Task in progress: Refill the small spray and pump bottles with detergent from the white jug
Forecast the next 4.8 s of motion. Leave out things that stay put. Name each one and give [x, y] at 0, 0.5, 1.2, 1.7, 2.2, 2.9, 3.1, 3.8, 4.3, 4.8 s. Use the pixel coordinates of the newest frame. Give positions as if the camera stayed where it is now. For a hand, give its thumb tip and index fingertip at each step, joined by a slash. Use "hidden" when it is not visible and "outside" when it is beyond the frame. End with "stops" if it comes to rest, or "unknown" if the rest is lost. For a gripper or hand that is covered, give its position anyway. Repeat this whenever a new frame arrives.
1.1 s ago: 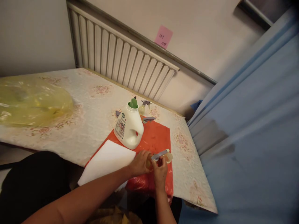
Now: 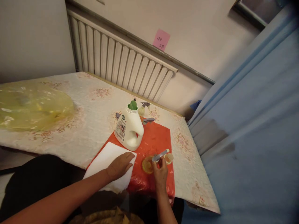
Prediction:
yellow spray bottle: [149, 164] [150, 163] [156, 159] [174, 133] [169, 128] stops
clear pink bottle: hidden hidden [143, 127] [143, 127] [143, 127] [143, 127] [143, 127] [143, 127] [144, 130] [150, 134]
grey trigger spray head with tube: [149, 121] [149, 121] [149, 121] [149, 121] [149, 121] [149, 121] [149, 121] [149, 121] [148, 122] [163, 127]
left hand: [131, 163]/[136, 158] [119, 153]/[121, 152] [119, 153]/[120, 154] [118, 154]/[121, 152] [115, 157]/[119, 152] [115, 156]/[119, 152] [117, 154]/[121, 151] [116, 154]/[119, 154] stops
right hand: [154, 160]/[155, 157] [147, 167]/[155, 156] [154, 162]/[158, 155] [172, 133]/[176, 132] [168, 127]/[171, 126] [168, 127]/[171, 126] [171, 127]/[174, 127] [144, 129]/[146, 125] [142, 125]/[143, 125] [156, 130]/[157, 129]

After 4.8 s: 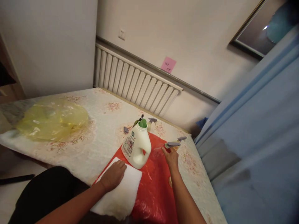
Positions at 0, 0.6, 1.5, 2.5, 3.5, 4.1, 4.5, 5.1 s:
white detergent jug: [137, 146] [137, 146] [137, 146] [137, 146] [137, 146] [137, 146] [133, 138] [148, 135]
clear pink bottle: [158, 152] [152, 177] [139, 187] hidden [112, 137] [109, 134] [107, 133] [117, 138]
grey trigger spray head with tube: [171, 145] [169, 169] [178, 162] [183, 161] hidden hidden hidden [132, 153]
left hand: [123, 170]/[125, 172] [154, 194]/[153, 163] [138, 206]/[143, 175] unknown
right hand: [164, 148]/[165, 147] [156, 176]/[156, 170] [171, 166]/[170, 162] [179, 165]/[177, 162] unknown

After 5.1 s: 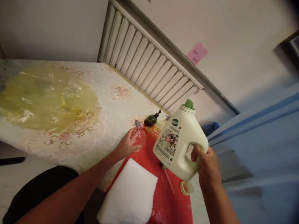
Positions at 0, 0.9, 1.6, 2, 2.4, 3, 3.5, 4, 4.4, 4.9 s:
white detergent jug: [180, 142] [189, 192] [183, 194] [184, 193] [184, 193] [186, 192] [188, 191] stops
clear pink bottle: [137, 138] [146, 152] stops
left hand: [141, 145]/[137, 128] [145, 161]/[148, 142] [144, 161]/[147, 144] [146, 161]/[147, 144] stops
right hand: [193, 145]/[195, 153] [199, 191]/[200, 193] [194, 190]/[190, 180] [194, 187]/[190, 173] [196, 184]/[190, 171] [197, 180]/[190, 168] [196, 179]/[189, 167] [197, 177]/[191, 166] stops

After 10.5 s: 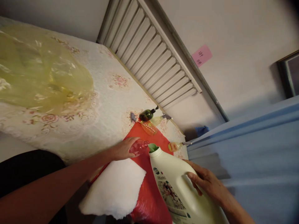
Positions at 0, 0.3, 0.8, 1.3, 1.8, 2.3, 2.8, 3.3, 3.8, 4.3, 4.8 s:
white detergent jug: [179, 187] [180, 186] [180, 186] [179, 186] [179, 187] [179, 187] [180, 187] [180, 187] [179, 186] [169, 186] [178, 170]
left hand: [138, 155]/[142, 139] [138, 155]/[142, 139] [138, 155]/[141, 139] [137, 155]/[142, 139] [139, 155]/[141, 139] [138, 155]/[141, 139] [137, 155]/[141, 139] [138, 155]/[141, 139] [136, 155]/[141, 139] [134, 155]/[139, 141] [135, 149]/[138, 135]
right hand: [187, 172]/[181, 161] [187, 172]/[181, 161] [187, 171]/[180, 161] [187, 171]/[181, 160] [186, 171]/[181, 160] [187, 172]/[181, 160] [186, 171]/[181, 160] [186, 171]/[181, 160] [186, 171]/[180, 160] [183, 179]/[176, 169] [206, 169]/[193, 187]

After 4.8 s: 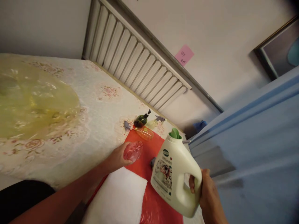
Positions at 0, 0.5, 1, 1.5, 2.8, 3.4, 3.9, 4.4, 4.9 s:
white detergent jug: [176, 174] [150, 145] [147, 144] stops
clear pink bottle: [133, 152] [123, 147] [124, 155] [143, 193] [159, 194] stops
grey trigger spray head with tube: [153, 163] [153, 163] [153, 163] [155, 162] [193, 174] [172, 183] stops
left hand: [131, 160]/[132, 145] [124, 156]/[123, 139] [128, 162]/[126, 147] [151, 198]/[148, 184] [157, 208]/[157, 180] [158, 209]/[158, 182] stops
right hand: [203, 169]/[195, 190] [174, 148]/[161, 157] [165, 151]/[163, 158] [156, 167]/[156, 167] [201, 189]/[198, 180] [177, 196]/[174, 188] [175, 198]/[174, 186] [173, 196]/[174, 189] [174, 195]/[174, 190]

